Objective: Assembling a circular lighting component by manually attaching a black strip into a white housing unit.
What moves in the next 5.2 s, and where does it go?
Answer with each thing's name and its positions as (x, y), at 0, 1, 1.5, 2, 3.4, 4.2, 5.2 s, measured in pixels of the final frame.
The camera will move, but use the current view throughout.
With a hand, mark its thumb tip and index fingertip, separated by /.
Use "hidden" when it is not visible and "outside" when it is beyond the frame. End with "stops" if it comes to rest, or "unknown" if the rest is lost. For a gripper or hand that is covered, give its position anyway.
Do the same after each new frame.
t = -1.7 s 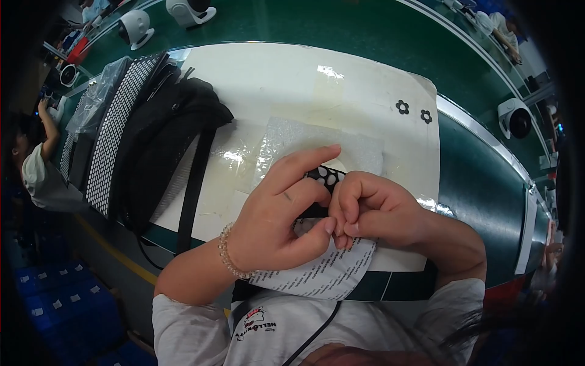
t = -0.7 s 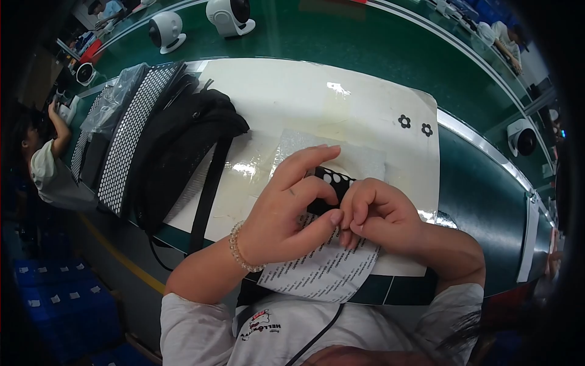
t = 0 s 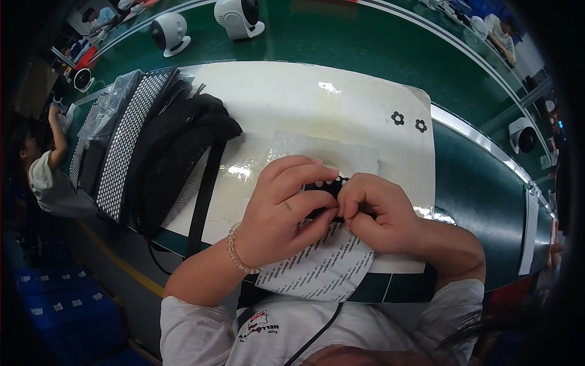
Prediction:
black adhesive pad sheet with white printed backing: (326, 197) (331, 196) (330, 195) (326, 194) (330, 192) (331, 192) (347, 211)
left hand: (324, 210)/(329, 201) (319, 211)/(323, 201) (316, 211)/(318, 203) (319, 208)/(323, 199) (314, 205)/(326, 199) (317, 209)/(322, 202) (323, 210)/(319, 170)
right hand: (354, 217)/(349, 212) (344, 218)/(339, 210) (346, 220)/(341, 213) (350, 214)/(344, 209) (343, 215)/(341, 204) (345, 218)/(341, 209) (408, 73)/(426, 73)

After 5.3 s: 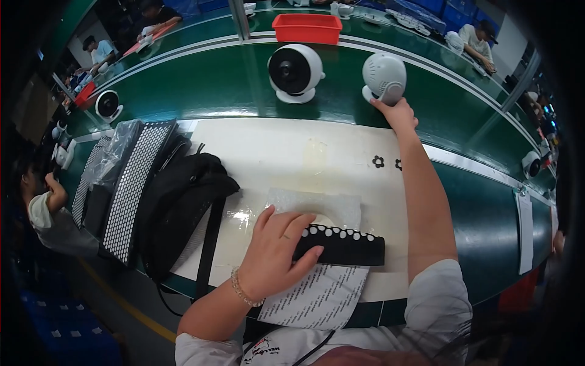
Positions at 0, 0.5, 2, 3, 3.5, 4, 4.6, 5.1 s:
black adhesive pad sheet with white printed backing: (336, 249) (333, 260) (294, 317) (302, 306) (308, 321) (304, 321) (326, 311) (330, 306)
white round fan-like unit with ring base: (384, 78) (406, 111) (312, 254) (312, 254) (312, 254) (312, 254) (315, 248) (315, 254)
left hand: (316, 250)/(311, 216) (315, 257)/(310, 214) (271, 317)/(265, 292) (294, 297)/(287, 298) (318, 317)/(307, 310) (311, 311)/(295, 309) (313, 302)/(287, 293) (319, 298)/(295, 288)
right hand: (376, 101)/(398, 102) (411, 113)/(427, 90) (328, 327)/(316, 305) (334, 319)/(335, 317) (328, 319)/(320, 320) (330, 336)/(310, 351) (368, 247)/(350, 220) (341, 239)/(340, 202)

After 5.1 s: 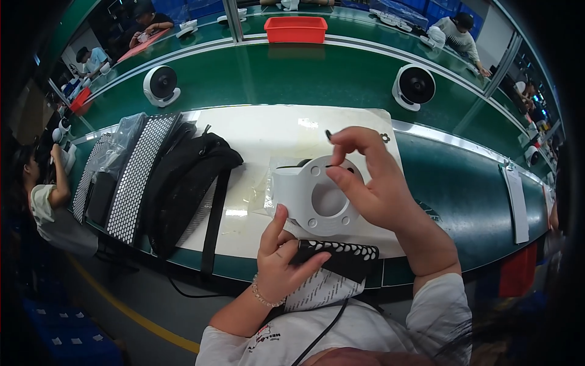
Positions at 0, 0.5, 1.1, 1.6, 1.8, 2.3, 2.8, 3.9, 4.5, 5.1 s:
black adhesive pad sheet with white printed backing: (335, 260) (332, 259) (334, 261) (327, 259) (314, 260) (320, 256) (332, 259) (333, 259) (287, 267) (290, 262)
white round fan-like unit with ring base: (317, 194) (305, 195) (303, 198) (310, 192) (312, 192) (313, 193) (314, 193) (318, 190) (405, 82) (426, 91)
white round fan-like unit with ring base: (162, 85) (162, 85) (162, 85) (162, 85) (162, 85) (162, 85) (162, 85) (162, 85) (162, 85) (256, 64)
left hand: (324, 253)/(300, 244) (322, 253)/(300, 241) (323, 252)/(305, 235) (321, 252)/(305, 237) (319, 254)/(305, 241) (319, 252)/(303, 240) (323, 252)/(301, 242) (320, 255)/(297, 245) (264, 266)/(253, 239) (271, 267)/(259, 237)
right hand: (337, 177)/(333, 139) (328, 209)/(313, 187) (318, 224)/(322, 220) (336, 239)/(323, 226) (326, 249)/(319, 237) (336, 258)/(334, 253) (349, 226)/(354, 221) (344, 215)/(340, 181) (387, 102)/(389, 99) (264, 108)/(279, 96)

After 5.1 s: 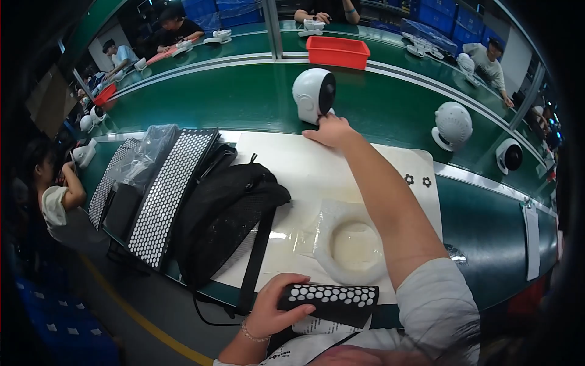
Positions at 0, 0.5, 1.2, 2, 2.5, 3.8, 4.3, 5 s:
black adhesive pad sheet with white printed backing: (331, 304) (326, 298) (336, 312) (357, 294) (358, 296) (373, 289) stops
white round fan-like unit with ring base: (314, 95) (337, 119) (354, 230) (354, 230) (354, 230) (357, 234) stops
left hand: (311, 308)/(301, 278) (309, 300)/(300, 275) (321, 312)/(300, 296) (334, 306)/(319, 296) (339, 303)/(326, 296) (354, 294)/(357, 287) (354, 296)/(357, 289) (359, 292)/(360, 285)
right hand: (306, 137)/(320, 124) (342, 121)/(352, 115) (371, 290)/(379, 268) (394, 286)/(397, 261) (393, 289)/(404, 286) (403, 213)/(411, 173) (407, 212)/(416, 156) (406, 224)/(430, 175)

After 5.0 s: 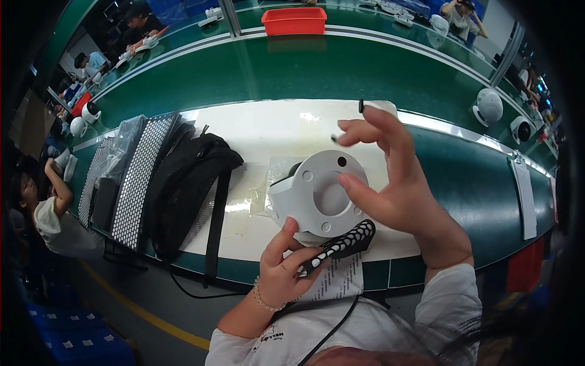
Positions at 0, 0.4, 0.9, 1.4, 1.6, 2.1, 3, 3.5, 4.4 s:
black adhesive pad sheet with white printed backing: (338, 249) (339, 249) (335, 252) (334, 253) (326, 255) (319, 260) (333, 252) (336, 255) (331, 250)
white round fan-like unit with ring base: (319, 195) (311, 200) (314, 197) (309, 199) (313, 198) (316, 198) (321, 192) (326, 191) (427, 85)
left hand: (321, 256)/(317, 248) (324, 257)/(318, 248) (322, 257)/(318, 248) (323, 254)/(317, 246) (324, 254)/(314, 246) (325, 270)/(315, 251) (326, 264)/(305, 253) (326, 264)/(303, 257) (309, 243)/(304, 221)
right hand: (351, 175)/(357, 111) (320, 178)/(301, 141) (341, 219)/(332, 200) (335, 232)/(338, 226) (332, 246)/(338, 225) (339, 261)/(339, 249) (367, 213)/(366, 204) (353, 209)/(349, 188) (388, 111)/(387, 108)

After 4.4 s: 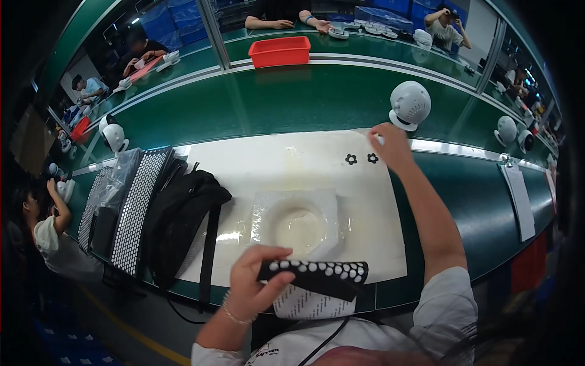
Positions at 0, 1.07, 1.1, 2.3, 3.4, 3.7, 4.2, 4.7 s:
black adhesive pad sheet with white printed backing: (315, 279) (313, 218) (313, 219) (312, 216) stops
left hand: (294, 273)/(289, 253) (315, 245)/(314, 235) (315, 246)/(314, 235) (311, 240)/(314, 229) (308, 239)/(313, 230) (306, 238)/(310, 231) stops
right hand: (374, 138)/(374, 135) (334, 225)/(341, 240) (334, 225)/(341, 240) (336, 231)/(337, 245) (332, 232)/(337, 239) (329, 236)/(334, 239) (325, 237)/(331, 239) (322, 235)/(329, 240)

